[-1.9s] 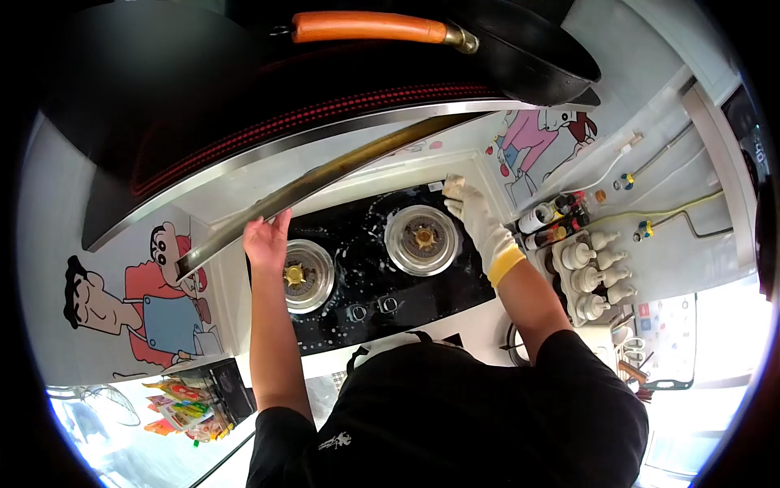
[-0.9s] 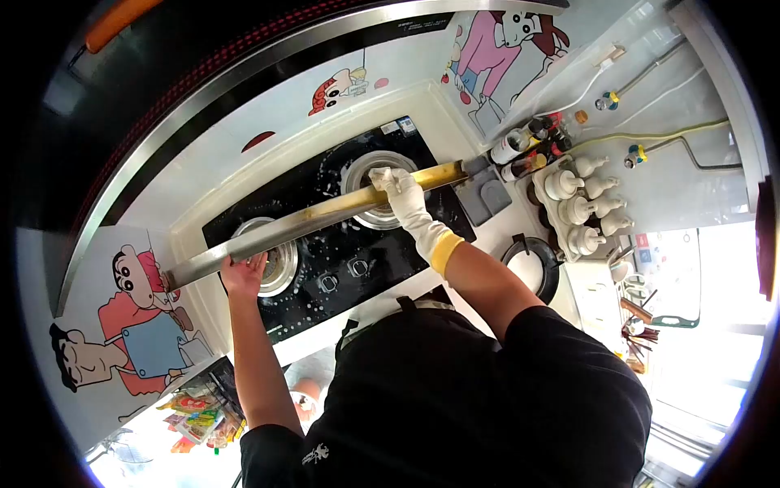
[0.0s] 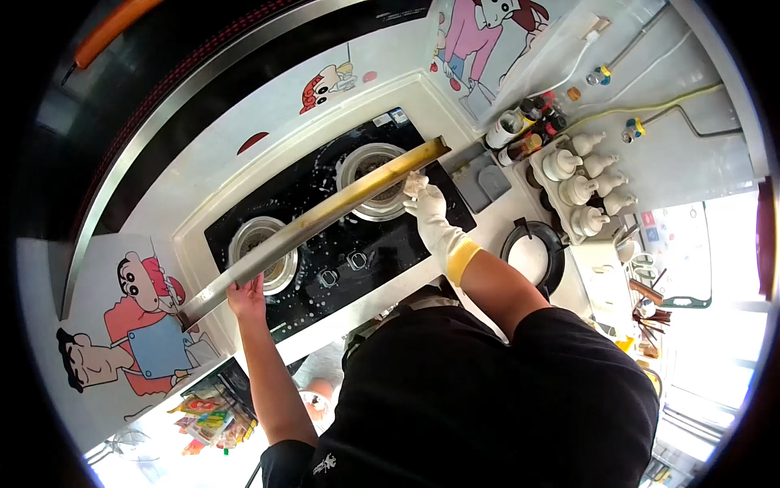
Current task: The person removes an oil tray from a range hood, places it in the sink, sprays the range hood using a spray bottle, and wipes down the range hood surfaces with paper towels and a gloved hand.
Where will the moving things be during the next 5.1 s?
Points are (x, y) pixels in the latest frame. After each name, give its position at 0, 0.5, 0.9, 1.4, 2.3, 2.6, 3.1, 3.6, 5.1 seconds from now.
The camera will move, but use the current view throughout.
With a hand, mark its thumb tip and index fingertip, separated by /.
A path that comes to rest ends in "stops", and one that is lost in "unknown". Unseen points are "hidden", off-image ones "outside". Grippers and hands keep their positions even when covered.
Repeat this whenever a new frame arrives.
long metal oil tray: (312, 221) (307, 222) (327, 263) (430, 362) (547, 422) (546, 418) (552, 402) (549, 396) (549, 396)
small stained white sponge: (414, 183) (407, 235) (407, 235) (407, 235) (407, 235) (407, 235) (407, 235) (407, 235) hidden
left hand: (229, 274)/(238, 263) (219, 297)/(229, 285) (215, 325)/(225, 310) (263, 380)/(279, 366) (506, 435)/(513, 427) (522, 434)/(525, 425) (543, 410)/(543, 405) (543, 400)/(535, 394) (477, 167)/(476, 161)
right hand: (420, 174)/(411, 182) (432, 210)/(444, 190) (472, 227)/(442, 209) (530, 354)/(521, 343) (581, 401)/(574, 400) (572, 397)/(567, 397) (578, 385)/(571, 385) (577, 394)/(571, 390) (573, 392)/(571, 385)

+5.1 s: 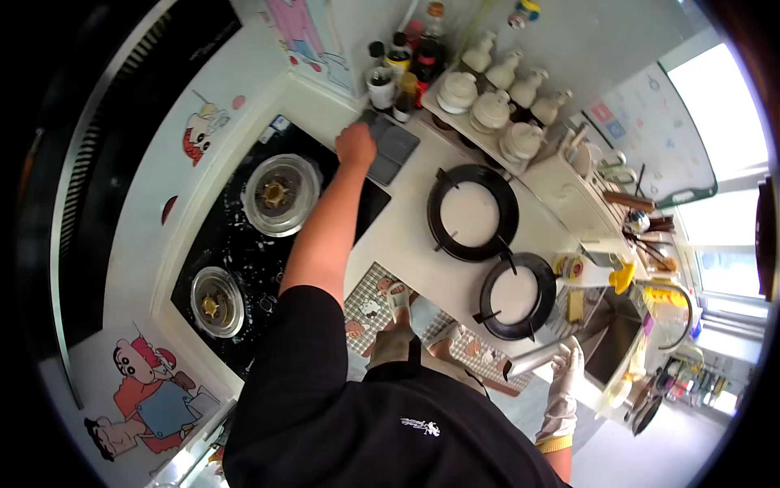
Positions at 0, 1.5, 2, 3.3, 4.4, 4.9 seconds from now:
small stained white sponge: hidden hidden hidden (593, 397) (609, 362) (611, 345)
left hand: (369, 136)/(367, 131) (153, 379)/(174, 349) (313, 349)/(342, 339) (628, 335)/(625, 336) (637, 309)/(629, 310) (607, 274)/(603, 249)
right hand: (577, 347)/(574, 337) (321, 219)/(315, 204) (533, 362)/(543, 336) (608, 394)/(609, 387) (619, 361)/(619, 350) (624, 345)/(622, 333)

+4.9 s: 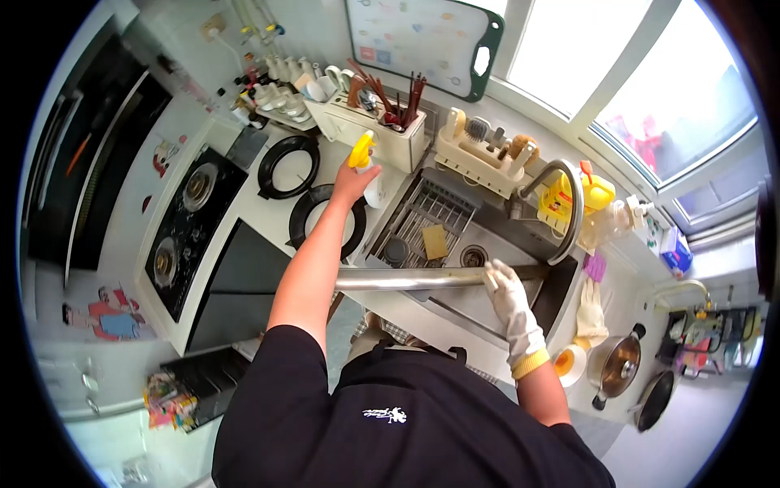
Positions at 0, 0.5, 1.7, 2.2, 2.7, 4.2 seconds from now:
small stained white sponge: (490, 279) hidden (183, 240) (155, 211) (183, 215) hidden
white spray bottle with yellow trigger: (368, 173) (325, 151) (116, 279) (114, 306) (120, 321) hidden
left hand: (380, 168)/(370, 148) (327, 124)/(331, 106) (100, 268)/(98, 267) (100, 302)/(100, 301) (105, 316)/(107, 317) unknown
right hand: (496, 270)/(496, 258) (460, 262)/(468, 245) (166, 236)/(168, 224) (141, 204)/(142, 203) (169, 213)/(173, 216) unknown

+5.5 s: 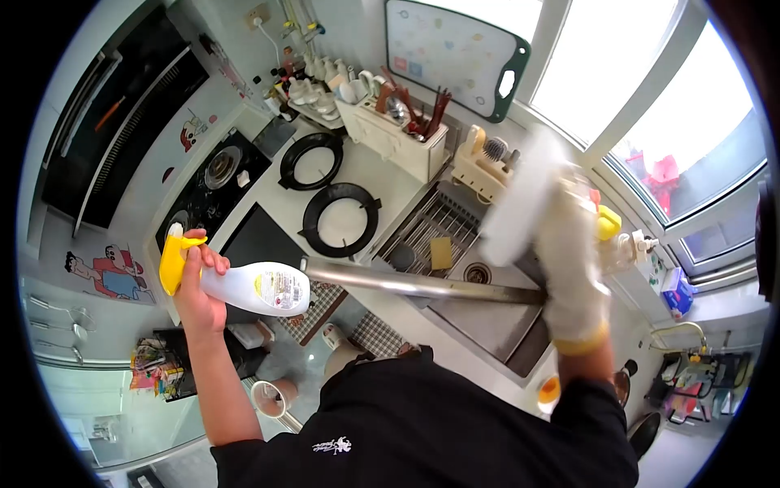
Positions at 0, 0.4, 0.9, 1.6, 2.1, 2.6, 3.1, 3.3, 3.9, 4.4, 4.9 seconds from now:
white spray bottle with yellow trigger: (241, 284) (153, 335) (131, 310) (124, 241) (126, 250) (129, 264) (121, 264) (119, 274) (117, 296) (118, 309) (114, 291)
white paper towel: (520, 199) (319, 196) (267, 196) (254, 200) (205, 119) (212, 83) (172, 122) (152, 147) (122, 205) (115, 236) (124, 223)
left hand: (193, 245)/(199, 230) (129, 319)/(132, 308) (116, 302)/(118, 297) (114, 239)/(118, 240) (116, 250)/(119, 251) (119, 265)/(121, 268) (114, 267)/(116, 269) (113, 276)/(116, 279) (113, 300)/(115, 302) (113, 312)/(116, 315) (111, 289)/(113, 291)
right hand: (563, 175)/(550, 165) (314, 169)/(313, 162) (260, 176)/(263, 172) (254, 195)/(259, 184) (202, 113)/(206, 116) (210, 89)/(213, 90) (170, 133)/(173, 130) (150, 158)/(152, 157) (118, 207)/(119, 207) (112, 235)/(111, 240) (119, 217)/(119, 220)

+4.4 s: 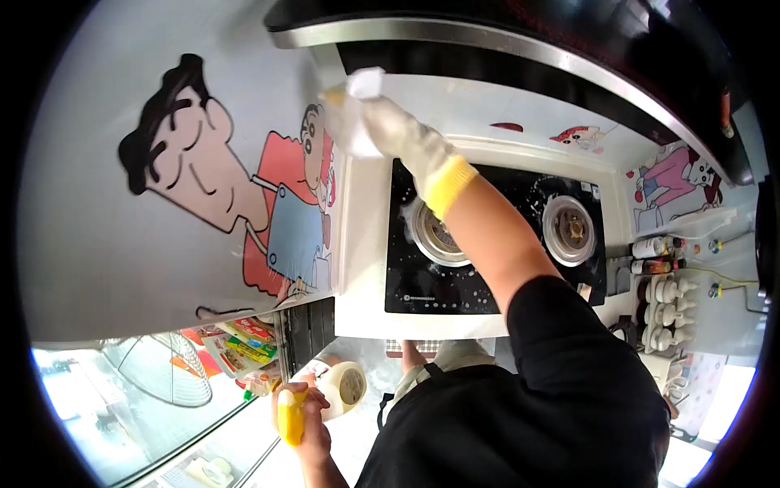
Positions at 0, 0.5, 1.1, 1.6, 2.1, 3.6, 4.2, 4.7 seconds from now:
white spray bottle with yellow trigger: (328, 395) (373, 396) (422, 398) (405, 400) (339, 399) (518, 367) (577, 349) (585, 352)
white paper towel: (355, 110) (472, 194) (495, 194) (480, 196) (389, 123) (583, 116) (630, 136) (652, 147)
left hand: (310, 398)/(300, 384) (364, 388)/(351, 372) (416, 385)/(401, 367) (393, 389)/(381, 373) (321, 394)/(312, 380) (506, 369)/(490, 351) (579, 343)/(561, 327) (589, 343)/(570, 329)
right hand: (351, 101)/(336, 105) (462, 157)/(459, 165) (487, 175)/(483, 169) (473, 179)/(467, 183) (385, 113)/(384, 104) (583, 102)/(573, 98) (634, 128)/(628, 123) (659, 144)/(654, 138)

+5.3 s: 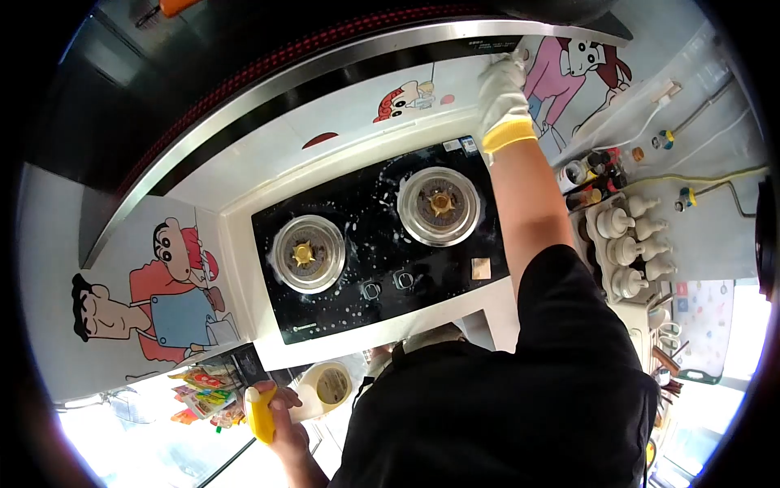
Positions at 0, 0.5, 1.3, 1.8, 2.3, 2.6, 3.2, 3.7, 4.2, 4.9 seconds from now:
white spray bottle with yellow trigger: (306, 394) (258, 398) (220, 427) (248, 460) outside outside outside outside (219, 411) (205, 252)
white paper towel: (509, 56) (418, 76) (258, 136) (199, 253) (254, 372) (297, 413) (314, 401) (314, 401) hidden hidden
left hand: (276, 395)/(269, 380) (238, 395)/(233, 380) (210, 422)/(206, 415) (240, 455)/(233, 448) outside outside outside outside (179, 383)/(179, 376) (173, 195)/(172, 191)
right hand: (503, 49)/(498, 46) (413, 62)/(411, 59) (226, 143)/(240, 129) (173, 298)/(170, 287) (231, 417)/(223, 415) (272, 439)/(267, 438) (291, 415)/(293, 414) (270, 437)/(277, 436) (402, 385)/(385, 371) (451, 325)/(432, 308)

